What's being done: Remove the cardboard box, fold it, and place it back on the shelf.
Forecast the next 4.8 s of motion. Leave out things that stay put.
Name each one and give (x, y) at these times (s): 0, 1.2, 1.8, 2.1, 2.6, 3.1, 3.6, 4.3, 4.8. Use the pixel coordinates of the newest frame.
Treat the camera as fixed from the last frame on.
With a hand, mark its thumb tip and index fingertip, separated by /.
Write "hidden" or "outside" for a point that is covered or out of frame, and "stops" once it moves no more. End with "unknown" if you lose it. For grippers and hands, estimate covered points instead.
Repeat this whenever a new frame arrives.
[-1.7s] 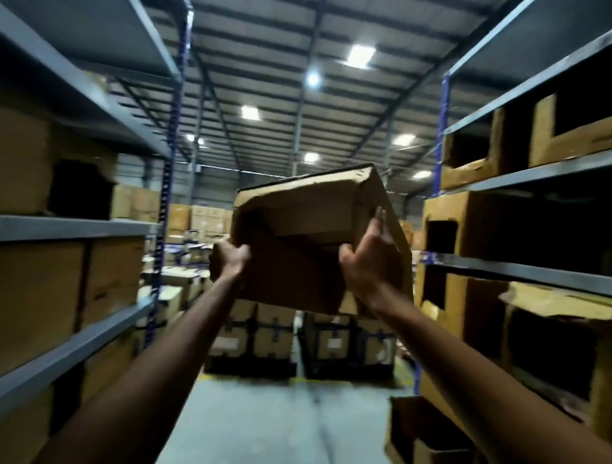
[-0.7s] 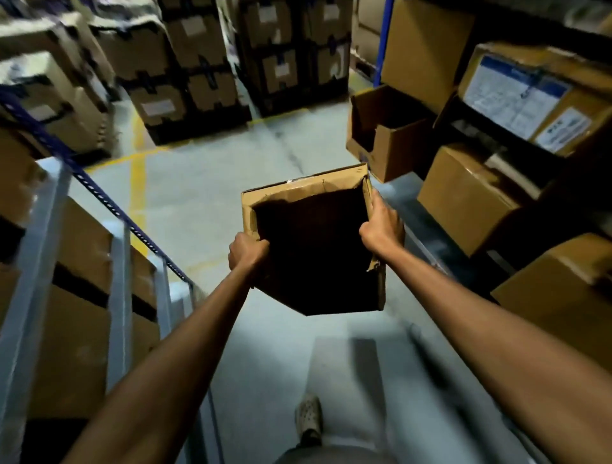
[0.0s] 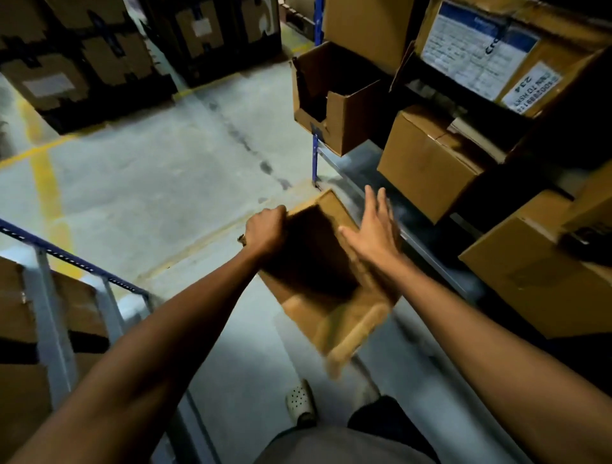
open cardboard box with low front and curled corner: (320, 277) (319, 258) (291, 207) (274, 143) outside hidden hidden hidden hidden
left hand: (280, 225)/(280, 222) (267, 242)/(220, 220) (208, 179)/(201, 172) (140, 93)/(126, 78) unknown
right hand: (340, 228)/(370, 185) (381, 220)/(380, 217) (379, 174)/(373, 165) (400, 95)/(387, 83) unknown

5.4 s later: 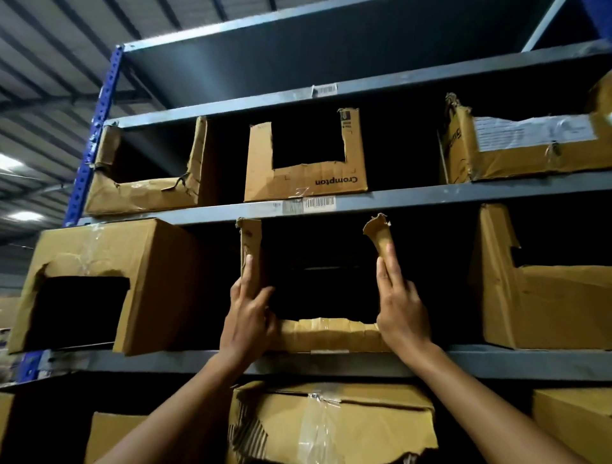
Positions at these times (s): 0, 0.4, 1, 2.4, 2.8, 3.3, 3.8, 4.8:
open cardboard box with low front and curled corner: (318, 301) (319, 304) (289, 300) stops
ribbed cardboard box with taped cut-out front: (100, 287) (100, 287) (100, 287) (113, 283) (125, 279) (106, 277) (63, 265) outside
left hand: (270, 313)/(275, 292) (272, 312)/(276, 303) (203, 282)/(206, 251) (50, 297)/(23, 269) (41, 313)/(41, 307) (3, 321)/(7, 310) outside unknown
right hand: (395, 303)/(383, 258) (390, 309)/(382, 259) (253, 275)/(273, 243) (111, 314)/(149, 275) (138, 315)/(159, 306) (119, 321)/(138, 312) (95, 326)/(131, 295) outside

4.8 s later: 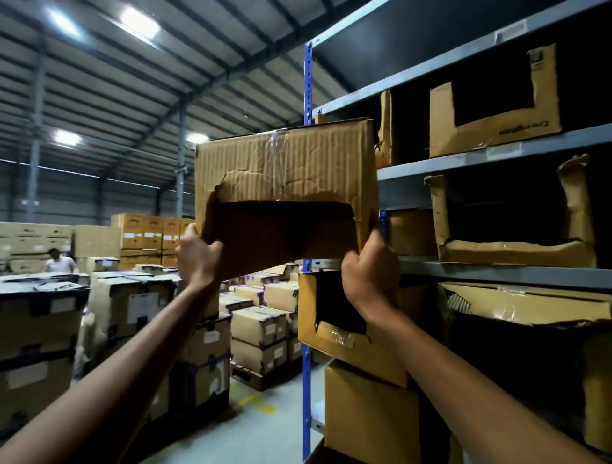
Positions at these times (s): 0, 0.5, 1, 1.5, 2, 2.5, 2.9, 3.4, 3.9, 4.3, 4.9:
ribbed cardboard box with taped cut-out front: (287, 201) (207, 275) outside outside outside outside outside outside outside outside (244, 382)
left hand: (212, 244)/(200, 237) (87, 320)/(53, 317) outside outside outside outside outside outside outside outside (95, 323)/(98, 295)
right hand: (355, 250)/(360, 235) (310, 288)/(310, 257) outside outside outside outside outside outside outside outside (341, 308)/(349, 312)

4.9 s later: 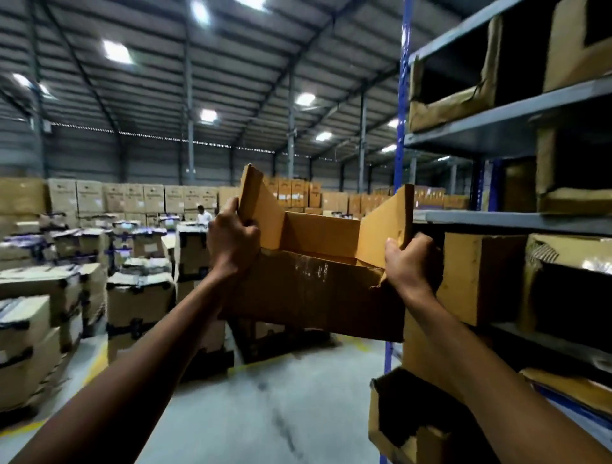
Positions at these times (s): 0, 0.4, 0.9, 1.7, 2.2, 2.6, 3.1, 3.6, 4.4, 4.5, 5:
ribbed cardboard box with taped cut-out front: (320, 268) (346, 195) (410, 171) (352, 194) (368, 191) (383, 185) (409, 183) (429, 184) (436, 187) stops
left hand: (248, 227)/(248, 214) (258, 144)/(257, 129) (329, 135)/(319, 122) (306, 169)/(304, 163) (332, 168)/(324, 160) (352, 162)/(335, 142) (382, 164)/(368, 146) (406, 180)/(404, 187) (417, 184)/(417, 188) stops
right hand: (387, 232)/(397, 237) (425, 145)/(434, 157) (506, 115)/(511, 131) (397, 157)/(406, 163) (400, 151)/(411, 152) (430, 168)/(432, 127) (414, 175)/(432, 181) (437, 178)/(450, 185) (442, 183)/(454, 186) stops

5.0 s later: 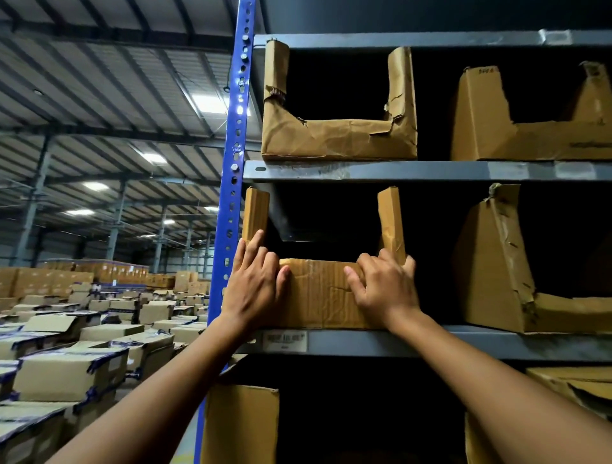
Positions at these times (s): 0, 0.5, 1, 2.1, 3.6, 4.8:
cardboard box with square cut-out and taped lip: (354, 426) (354, 426) (354, 426) outside outside outside
torn cardboard box with exposed corrugation: (574, 397) (574, 397) (574, 397) (574, 397) (574, 397) (553, 433)
left hand: (282, 265)/(269, 272) (282, 266)/(272, 268) (304, 366)/(286, 323) outside outside/(468, 457) outside/(566, 449)
right hand: (349, 268)/(361, 276) (348, 274)/(360, 267) (396, 369)/(392, 320) outside outside outside

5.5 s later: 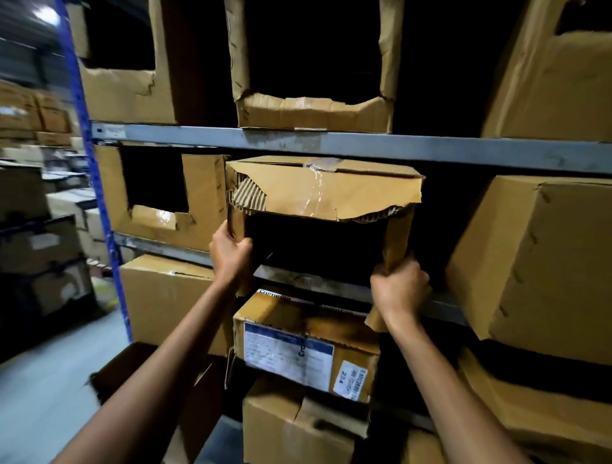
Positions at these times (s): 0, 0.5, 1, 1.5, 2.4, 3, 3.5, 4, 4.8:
torn cardboard box with exposed corrugation: (323, 230) (282, 256) (12, 450) hidden hidden hidden hidden outside outside
left hand: (246, 244)/(248, 232) (178, 287)/(181, 271) outside unknown
right hand: (379, 273)/(390, 266) (373, 342)/(383, 334) outside unknown

